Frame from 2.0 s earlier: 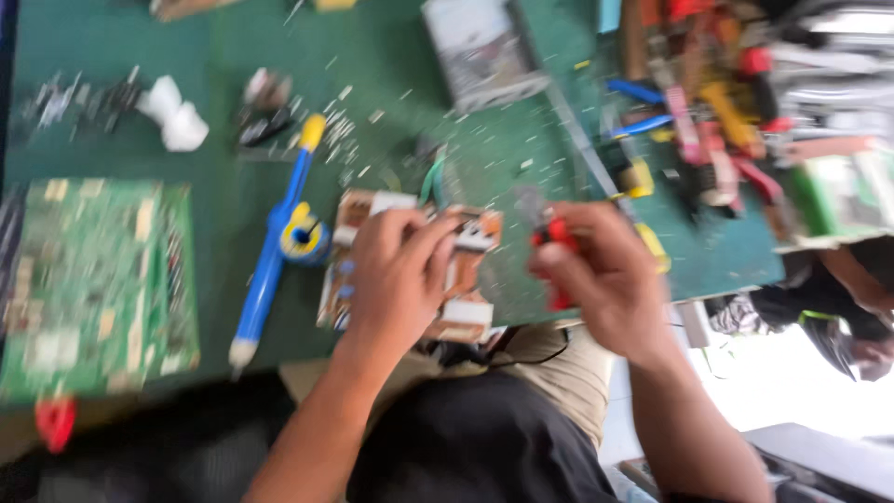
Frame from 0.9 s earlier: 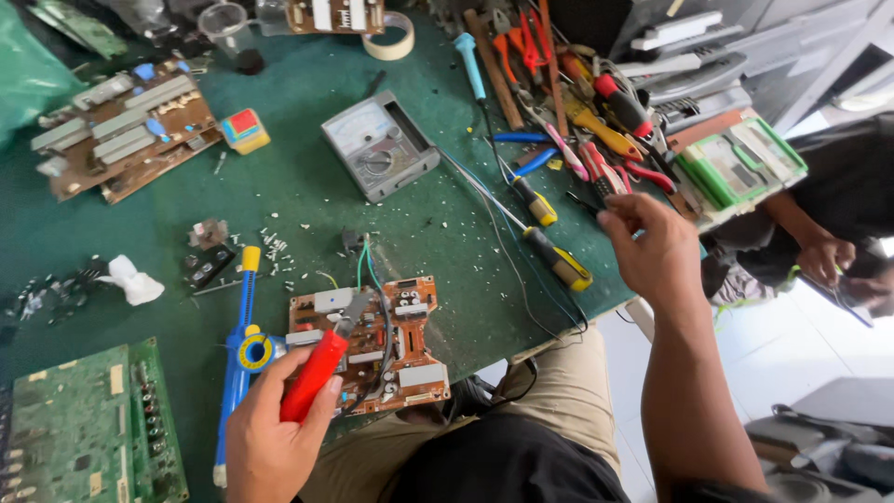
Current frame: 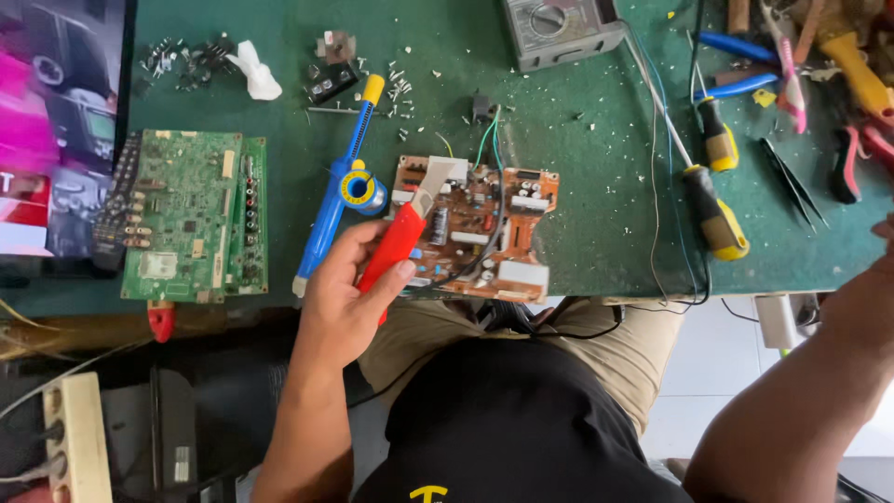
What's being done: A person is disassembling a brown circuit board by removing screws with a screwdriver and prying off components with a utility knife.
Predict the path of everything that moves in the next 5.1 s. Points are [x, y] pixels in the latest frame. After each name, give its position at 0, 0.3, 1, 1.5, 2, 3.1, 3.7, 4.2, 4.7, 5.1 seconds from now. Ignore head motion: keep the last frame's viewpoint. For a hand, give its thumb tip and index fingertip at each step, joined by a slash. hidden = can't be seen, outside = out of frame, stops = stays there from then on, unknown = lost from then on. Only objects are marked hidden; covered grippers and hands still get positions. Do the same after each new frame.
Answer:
red utility knife: [400, 238] [457, 251] [512, 206] [524, 205] [526, 205] [532, 202] [530, 200] [527, 200] [524, 203] [544, 194]
stars-and-stripes screwdriver: [759, 187] [731, 209] [660, 260] [627, 245] [591, 237] [653, 212] [614, 225] [585, 243] [727, 196] [698, 215]
brown circuit board with wires: [471, 231] [514, 239] [523, 241] stops
left hand: [410, 268]/[399, 230] [454, 283]/[445, 242] [479, 226]/[502, 193] [489, 220]/[511, 194] [495, 218]/[510, 198] [496, 209]/[506, 211] [488, 217]/[506, 212] [494, 211]/[500, 212] [473, 220]/[495, 213] [515, 207]/[515, 208]

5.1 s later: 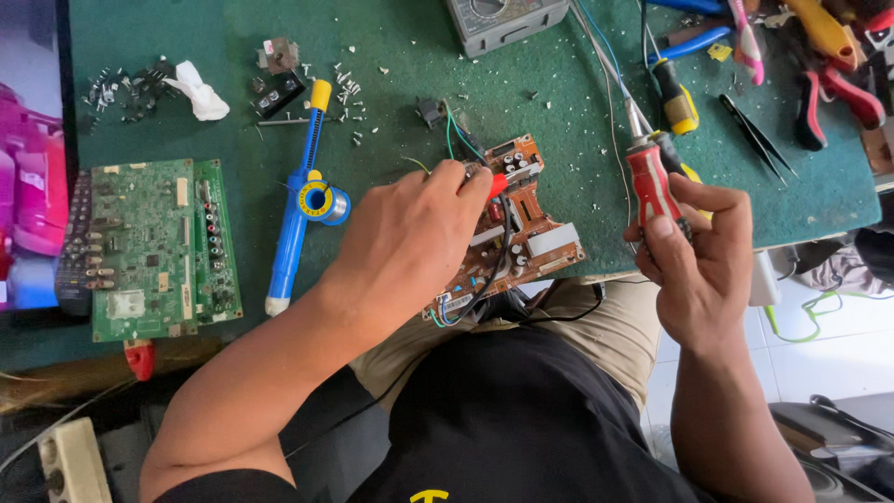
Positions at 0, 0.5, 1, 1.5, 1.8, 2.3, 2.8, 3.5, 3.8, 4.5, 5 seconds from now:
stars-and-stripes screwdriver: [652, 187] [557, 232] [653, 159] [651, 174] [576, 209] [561, 213] [640, 183] [619, 177] [672, 146] [623, 188] [632, 166]
left hand: [468, 202]/[468, 203] [469, 203]/[476, 193] [462, 203]/[469, 202] [475, 200]/[482, 185] [472, 201]/[481, 191] [447, 204]/[464, 207] [453, 201]/[468, 199] [488, 192]/[497, 200] [479, 200]/[491, 203] [460, 200]/[470, 201] [468, 197]/[480, 204]
right hand: [662, 221]/[673, 196] [591, 250]/[604, 212] [636, 221]/[653, 198] [662, 215]/[679, 186] [585, 243]/[594, 213] [581, 243]/[584, 213] [646, 215]/[658, 190] [624, 227]/[640, 201] [645, 205]/[667, 188] [625, 226]/[645, 186] [630, 218]/[643, 196]

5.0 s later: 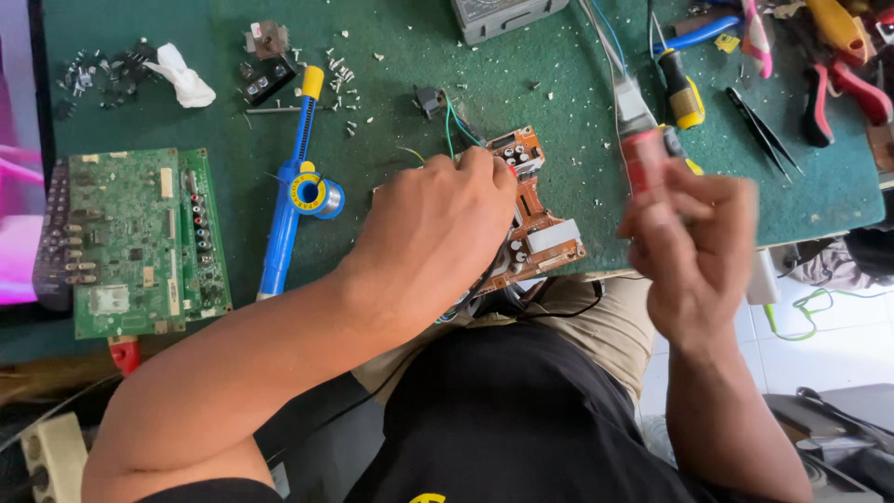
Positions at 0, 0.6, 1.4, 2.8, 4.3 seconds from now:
red utility knife: [506, 173] [507, 174] [513, 177] [487, 211] [344, 65]
stars-and-stripes screwdriver: [644, 161] [696, 142] [640, 180] [583, 197] hidden
brown circuit board with wires: [485, 222] [485, 222] [489, 222] [492, 238] [448, 238]
left hand: [471, 190]/[483, 197] [471, 192]/[478, 199] [489, 187]/[486, 186] [478, 237]/[492, 175] [514, 139]/[523, 115]
right hand: [640, 216]/[654, 192] [689, 191]/[703, 180] [656, 218]/[668, 188] [601, 187]/[593, 182] [532, 150]/[528, 137]

